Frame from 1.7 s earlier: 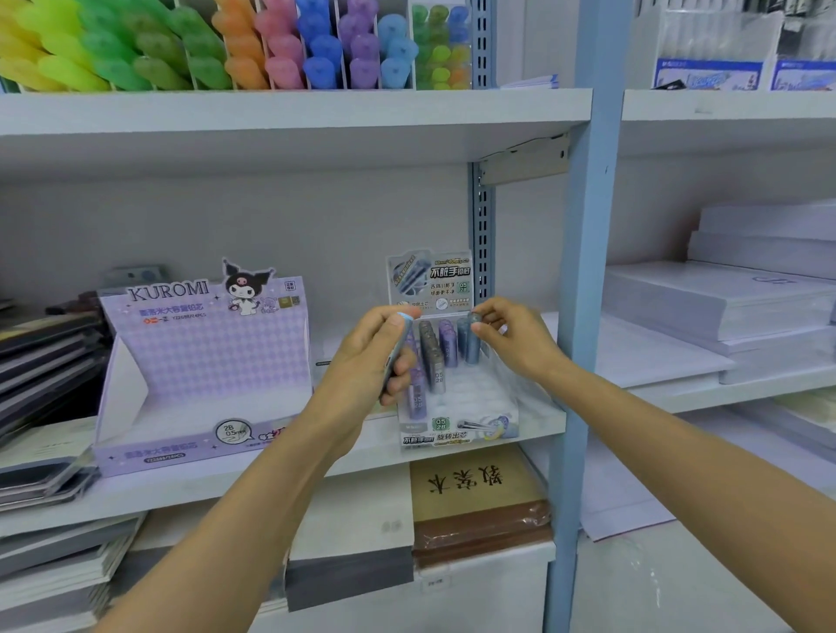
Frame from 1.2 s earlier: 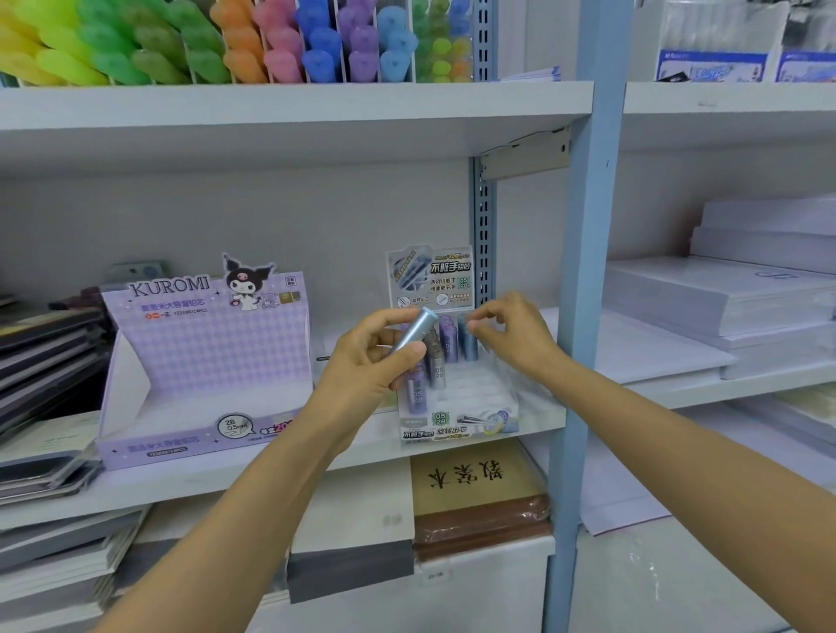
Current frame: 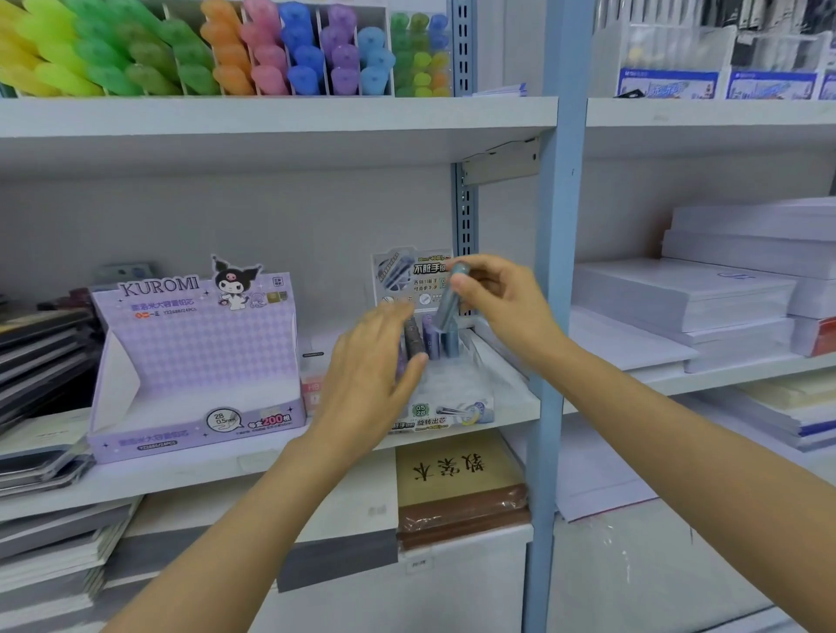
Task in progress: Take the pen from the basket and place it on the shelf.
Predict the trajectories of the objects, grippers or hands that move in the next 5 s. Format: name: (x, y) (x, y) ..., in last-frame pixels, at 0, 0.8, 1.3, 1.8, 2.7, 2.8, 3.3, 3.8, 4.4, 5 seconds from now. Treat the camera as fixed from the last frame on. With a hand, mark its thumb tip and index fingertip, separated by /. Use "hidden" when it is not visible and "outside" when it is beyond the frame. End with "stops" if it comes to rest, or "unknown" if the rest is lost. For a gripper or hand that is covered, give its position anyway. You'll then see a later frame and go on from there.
blue pencil lead tube: (451, 296) (454, 344) (441, 340) (441, 340) hidden hidden hidden hidden hidden hidden
left hand: (422, 348)/(413, 302) (449, 425)/(418, 349) (438, 420)/(372, 333) (382, 443)/(364, 392) outside outside outside outside outside outside
right hand: (452, 280)/(444, 268) (455, 340)/(450, 329) (435, 403)/(431, 378) (425, 405)/(421, 372) outside outside outside outside outside outside

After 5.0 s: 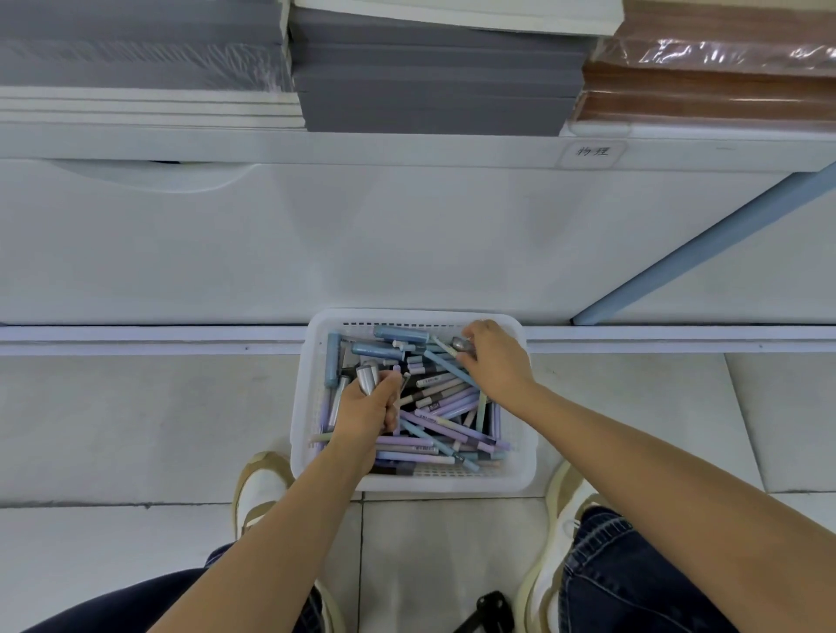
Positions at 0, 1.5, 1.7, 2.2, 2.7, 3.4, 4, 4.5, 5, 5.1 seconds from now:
silver pencil lead tube: hidden (387, 377) (397, 324) outside hidden hidden hidden hidden hidden hidden
silver pencil lead tube: hidden (329, 378) (355, 347) outside hidden hidden hidden hidden hidden hidden
silver pencil lead tube: hidden (312, 385) (335, 353) (380, 13) hidden hidden hidden hidden hidden hidden
left hand: (398, 375)/(398, 385) (350, 378)/(349, 382) (379, 342)/(385, 351) outside/(563, 6) unknown
right hand: (461, 346)/(464, 338) (389, 387)/(390, 376) (387, 342)/(392, 327) unknown

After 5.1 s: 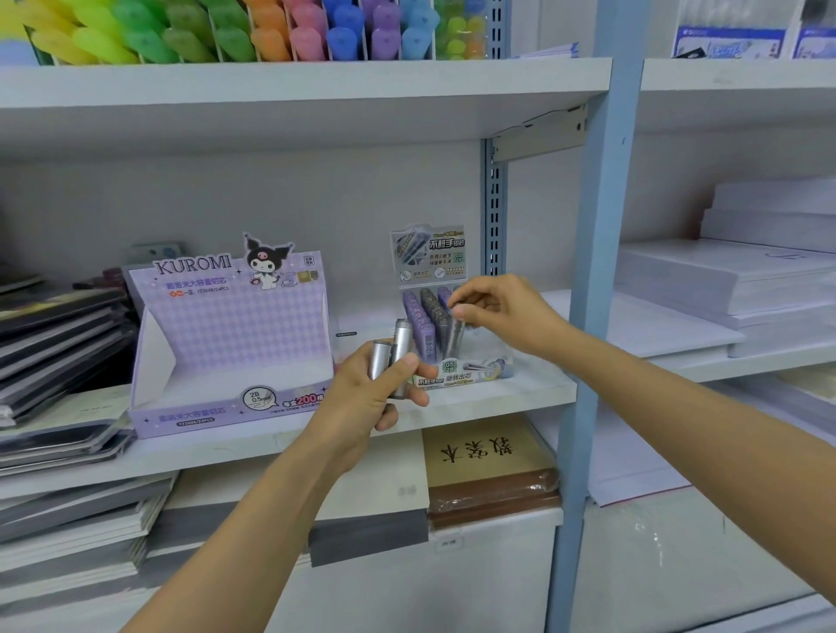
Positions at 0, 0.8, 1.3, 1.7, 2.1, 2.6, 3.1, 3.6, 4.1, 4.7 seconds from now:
silver pencil lead tube: (401, 354) (433, 361) (443, 327) (467, 301) (481, 307) (477, 310) (471, 309) hidden hidden hidden
silver pencil lead tube: (380, 365) (400, 366) (383, 341) (400, 352) (399, 356) (411, 352) (406, 350) (408, 349) (434, 343) (435, 322)
left hand: (413, 351)/(410, 348) (449, 357)/(436, 350) (427, 322)/(422, 317) (427, 340)/(434, 333) (410, 334)/(425, 336) (416, 342)/(429, 345) (412, 341)/(424, 341) (414, 339)/(426, 338) (445, 352)/(441, 331) (427, 322)/(428, 308)
right hand: (453, 311)/(448, 305) (436, 331)/(426, 328) (464, 339)/(454, 335) (495, 290)/(490, 286) (490, 290)/(484, 278) (477, 297)/(470, 286) (463, 294)/(459, 285) (455, 297)/(447, 290) (432, 305)/(423, 301) (456, 341)/(458, 339)

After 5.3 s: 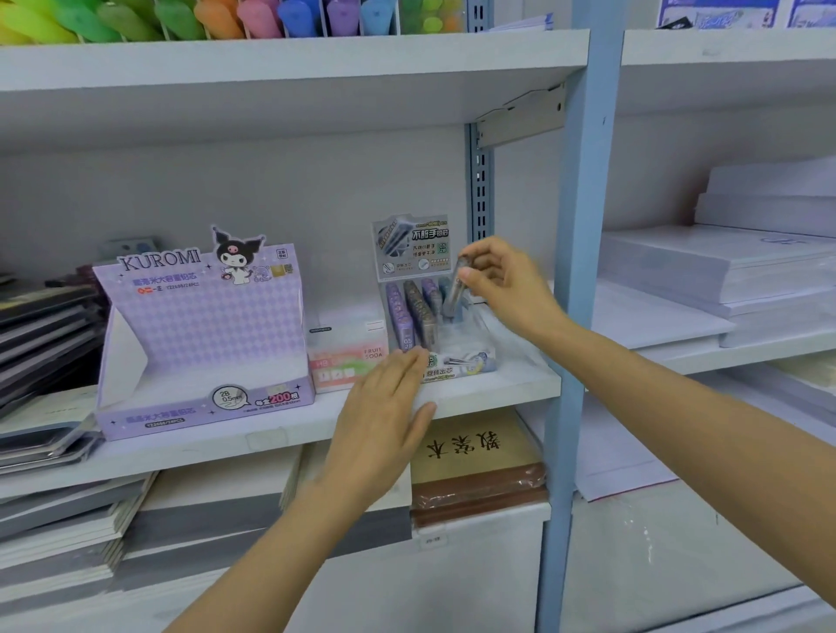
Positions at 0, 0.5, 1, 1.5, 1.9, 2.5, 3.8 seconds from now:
silver pencil lead tube: (456, 286) (443, 304) hidden hidden hidden hidden hidden
left hand: (432, 396)/(425, 345) (430, 403)/(424, 350) (383, 431)/(403, 397) outside outside outside outside
right hand: (461, 271)/(459, 260) (444, 297)/(440, 281) (440, 309)/(429, 304) outside outside outside outside

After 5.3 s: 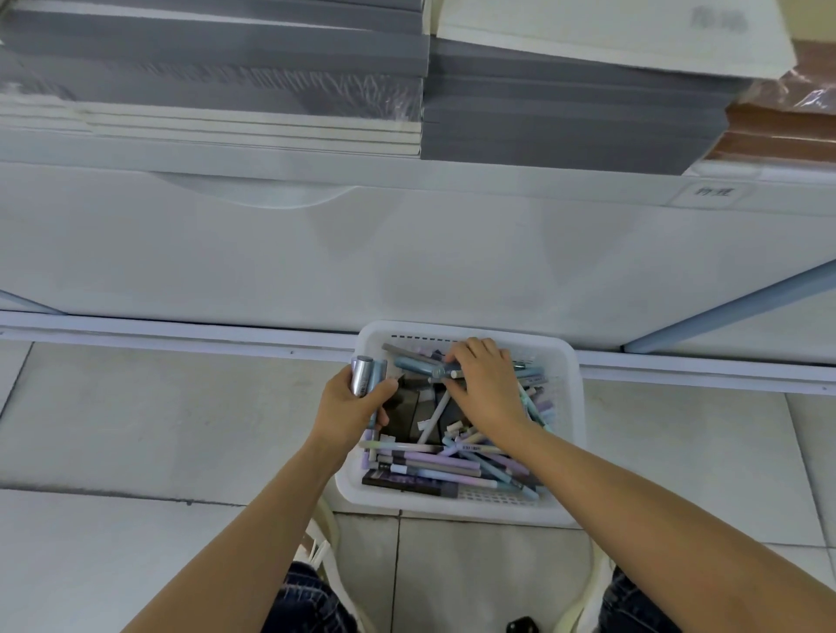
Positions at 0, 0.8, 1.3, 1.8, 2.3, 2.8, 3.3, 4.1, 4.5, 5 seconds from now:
blue pencil lead tube: hidden (429, 350) (549, 188) hidden hidden hidden hidden hidden hidden hidden
blue pencil lead tube: hidden (391, 359) (458, 261) hidden hidden hidden hidden hidden hidden hidden
blue pencil lead tube: (378, 384) (373, 360) (396, 226) hidden hidden hidden hidden hidden hidden hidden
silver pencil lead tube: (362, 378) (353, 352) (337, 196) hidden hidden hidden hidden hidden hidden hidden
left hand: (394, 379)/(383, 381) (399, 344)/(398, 354) (465, 183)/(472, 205) unknown
right hand: (445, 371)/(446, 359) (397, 371)/(411, 361) (544, 198)/(496, 168) unknown

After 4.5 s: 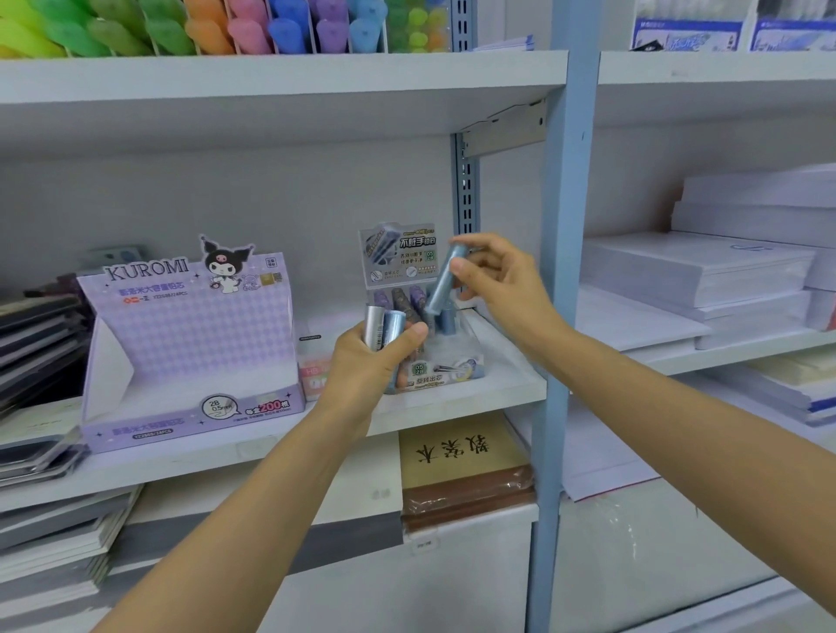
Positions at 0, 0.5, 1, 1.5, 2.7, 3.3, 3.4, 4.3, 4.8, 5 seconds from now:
blue pencil lead tube: (445, 281) (456, 314) (450, 324) hidden hidden hidden hidden hidden hidden hidden
blue pencil lead tube: (393, 342) (387, 355) (400, 357) (422, 328) (463, 311) (457, 329) stops
purple pencil lead tube: hidden hidden hidden hidden (395, 335) (406, 338) (409, 338) (416, 341) (445, 296) (436, 307)
silver pencil lead tube: (374, 332) (369, 341) (381, 348) (364, 335) (379, 336) (379, 346) (378, 347) (363, 337) (374, 343) (377, 341)
left hand: (421, 322)/(410, 333) (412, 337)/(398, 337) (431, 356)/(406, 342) (411, 336)/(404, 331) (406, 333)/(414, 322) (416, 347)/(412, 339) (415, 346)/(413, 342) (400, 329)/(399, 334) (374, 333)/(400, 331) (382, 330)/(397, 324)
right hand: (455, 264)/(451, 246) (454, 302)/(450, 289) (437, 297)/(441, 295) (442, 305)/(436, 311) (467, 281)/(461, 275) (455, 318)/(451, 312) (450, 307)/(446, 299) (418, 311)/(405, 303) (454, 272)/(450, 263) (438, 287)/(433, 277)

